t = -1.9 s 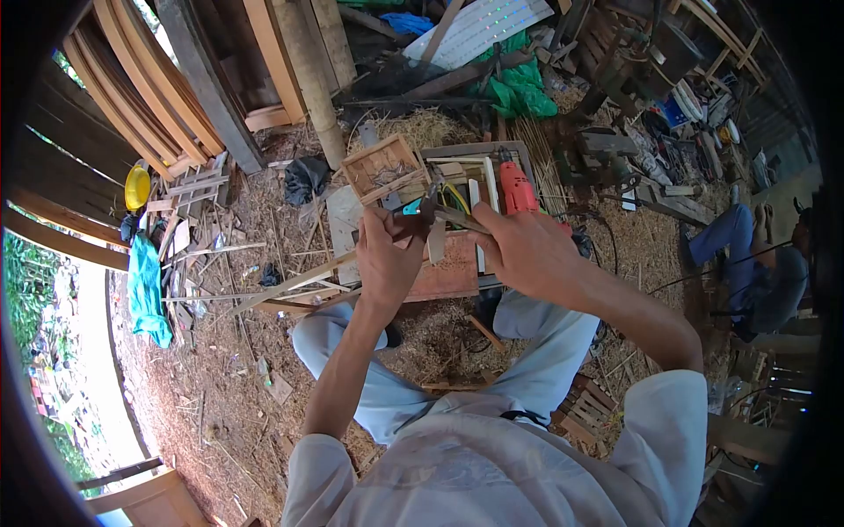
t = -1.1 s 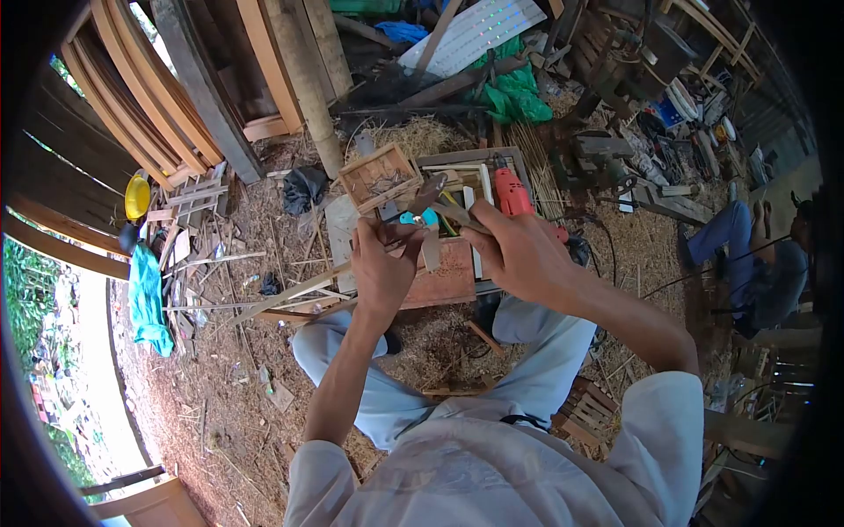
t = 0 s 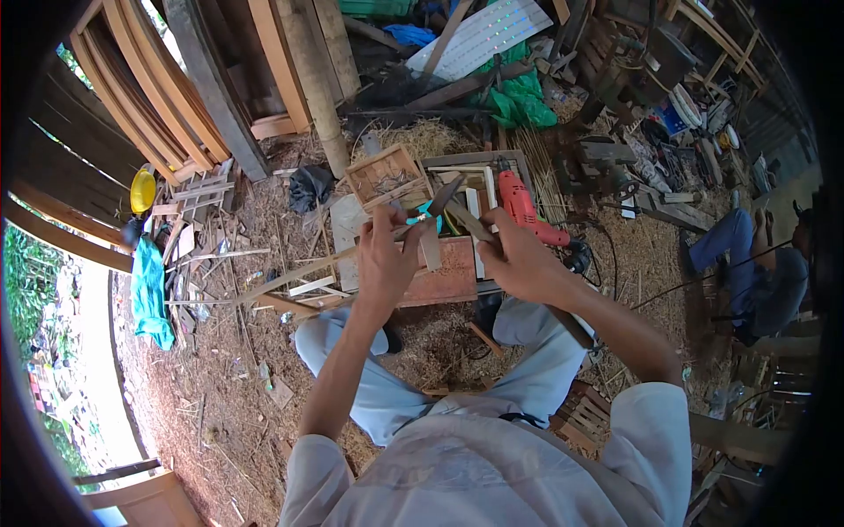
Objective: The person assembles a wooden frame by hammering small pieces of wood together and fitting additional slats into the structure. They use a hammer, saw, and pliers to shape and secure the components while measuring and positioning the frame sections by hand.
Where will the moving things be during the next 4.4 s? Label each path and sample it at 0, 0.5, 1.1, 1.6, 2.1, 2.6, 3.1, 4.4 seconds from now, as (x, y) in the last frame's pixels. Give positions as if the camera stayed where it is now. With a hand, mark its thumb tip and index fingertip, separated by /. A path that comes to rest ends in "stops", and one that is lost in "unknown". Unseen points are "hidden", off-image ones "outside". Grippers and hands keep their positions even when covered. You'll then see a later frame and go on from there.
wooden-handled hammer: (480, 232) (492, 237) (474, 253) (479, 246) (477, 248) (471, 232) (486, 214) (469, 231)
left hand: (416, 222)/(398, 213) (415, 220)/(411, 210) (414, 226)/(411, 220) (411, 223)/(409, 219) (411, 226)/(407, 223) (415, 231)/(411, 227) (416, 230)/(411, 225) (405, 237)/(409, 228)
right hand: (483, 240)/(483, 221) (490, 237)/(480, 240) (469, 244)/(469, 258) (468, 249)/(469, 262) (474, 239)/(476, 251) (484, 252)/(487, 240) (499, 231)/(499, 216) (478, 234)/(484, 222)

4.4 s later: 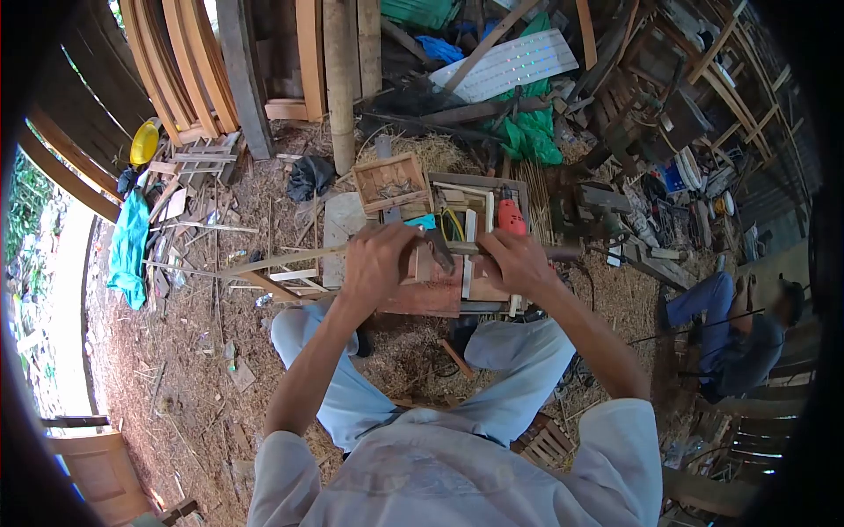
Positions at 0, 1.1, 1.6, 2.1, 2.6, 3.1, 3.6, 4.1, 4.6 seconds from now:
wooden-handled hammer: (470, 249) (487, 256) (478, 260) (502, 252) (482, 254) (487, 252) (490, 257) (485, 262) (501, 248)
wooden slat frame: (323, 253) (325, 262) stops
left hand: (407, 244)/(413, 235) (417, 247)/(416, 241) (418, 251)/(415, 245) (420, 254)/(417, 248) (423, 247)/(416, 243) (423, 255)/(419, 249) (423, 253)/(417, 248) (425, 255)/(419, 251) (420, 249)/(418, 243)
right hand: (477, 254)/(485, 243) (480, 250)/(476, 273) (482, 253)/(478, 273) (494, 262)/(487, 257) (469, 266)/(468, 258) (485, 255)/(484, 258) (486, 257)/(486, 271) (488, 256)/(487, 266) (499, 267)/(490, 253)

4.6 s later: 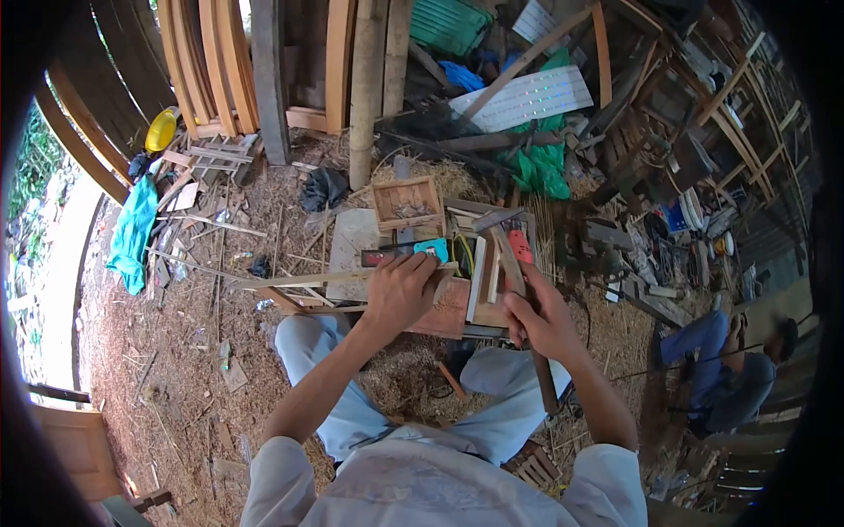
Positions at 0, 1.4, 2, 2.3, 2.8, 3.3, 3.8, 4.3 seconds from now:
wooden-handled hammer: (514, 274) (504, 294) (489, 301) (489, 275) (484, 287) (483, 288) (495, 267) (482, 283)
right hand: (511, 292)/(503, 279) (496, 307)/(492, 315) (494, 310)/(493, 318) (506, 298)/(514, 289) (501, 311)/(511, 303) (501, 310)/(511, 301) (501, 307)/(513, 298) (497, 312)/(510, 304)

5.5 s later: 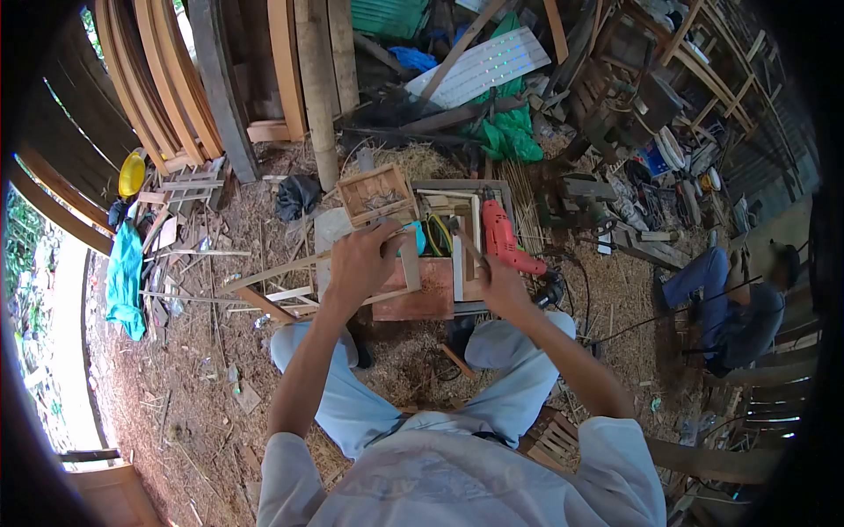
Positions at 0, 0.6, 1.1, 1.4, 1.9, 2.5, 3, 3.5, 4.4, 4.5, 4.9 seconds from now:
wooden-handled hammer: (475, 257) (478, 285) stops
wooden slat frame: (323, 267) (311, 266) (295, 284) (316, 275) (307, 276) (318, 277) (315, 269) (317, 270) (305, 258) stops
green and yellow handled pliers: (437, 233) (437, 233) (419, 227) (446, 277) (422, 263) (427, 264) (431, 249) (427, 252) (473, 233) (470, 234) (464, 228)
left hand: (400, 236)/(394, 230) (400, 232)/(390, 224) (391, 233)/(383, 226) (406, 231)/(398, 223) (401, 227)/(397, 218) (402, 220)/(399, 215) (400, 209)/(396, 202) (401, 213)/(397, 206) (397, 222)/(393, 215) (399, 234)/(398, 227) (418, 252)/(409, 243)
right hand: (479, 266)/(484, 261) (434, 238)/(438, 215) (425, 229)/(438, 225) (452, 250)/(455, 248) (444, 271)/(468, 241) (443, 267)/(466, 244) (445, 271)/(457, 228) (447, 258)/(454, 239) (485, 245)/(478, 203) (485, 246)/(469, 206) (484, 233)/(457, 213)

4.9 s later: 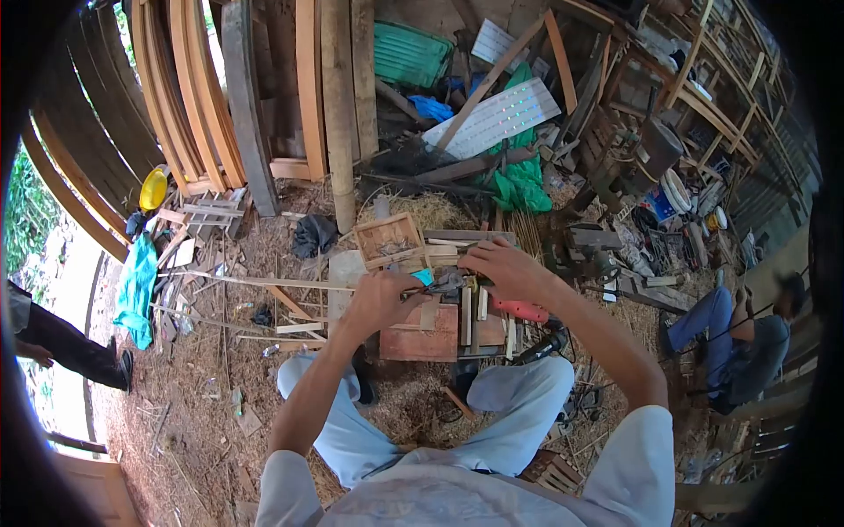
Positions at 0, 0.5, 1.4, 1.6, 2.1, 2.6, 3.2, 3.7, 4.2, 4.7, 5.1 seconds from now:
wooden-handled hammer: (475, 323) (475, 323) (475, 323) (475, 323) (475, 323) (475, 323) (481, 328) (475, 351) (423, 332) (425, 310) (444, 301)
wooden slat frame: (323, 295) (330, 299) (339, 305) (333, 309) (333, 312) (338, 305) (335, 314) (333, 314) (334, 320) stops
green and yellow handled pliers: (464, 278) (465, 275) (450, 298) (446, 295) (451, 311) stops
right hand: (487, 282)/(463, 263) (481, 273)/(462, 264) (441, 309)/(460, 289) (440, 295)/(453, 279) (474, 290)/(488, 269) (470, 330)/(470, 310) (480, 318)/(490, 301) (475, 286)/(482, 283) (495, 325)/(501, 318) (491, 334)/(501, 323) (495, 329)/(505, 318)

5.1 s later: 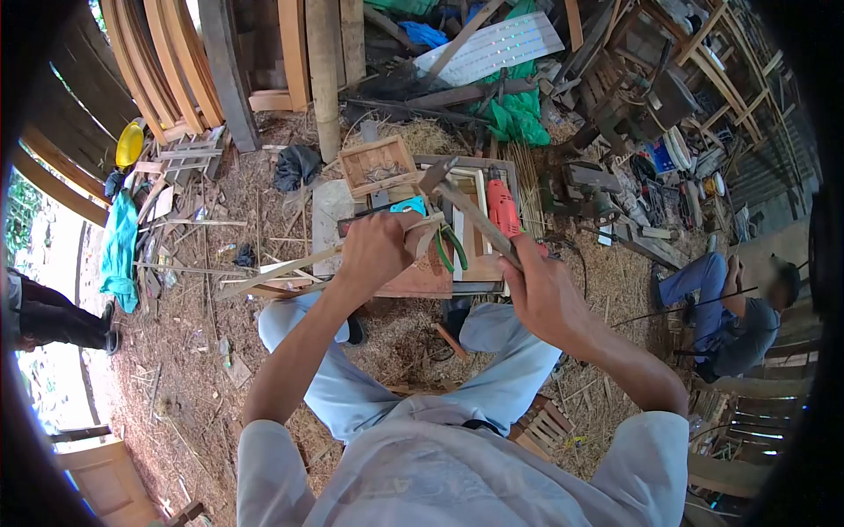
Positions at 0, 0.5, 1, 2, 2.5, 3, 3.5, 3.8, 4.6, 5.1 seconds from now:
wooden-handled hammer: (483, 225) (492, 238) (502, 223) (542, 223) (502, 257) (479, 256) (482, 257) (491, 253) (483, 259) (446, 246)
left hand: (415, 231)/(415, 220) (414, 228)/(414, 215) (418, 229)/(417, 215) (412, 224)/(418, 217) (406, 217)/(409, 209) (406, 216)/(406, 212) (405, 215)/(404, 213) (404, 214)/(402, 212) (406, 216)/(403, 212) (396, 222)/(399, 215)
right hand: (504, 266)/(515, 253) (503, 268)/(514, 258) (501, 267)/(511, 256) (506, 265)/(517, 254) (479, 269)/(484, 261) (450, 250)/(444, 260) (452, 252)/(447, 259) (455, 249)/(453, 245) (457, 241)/(448, 260) (461, 248)/(474, 247)

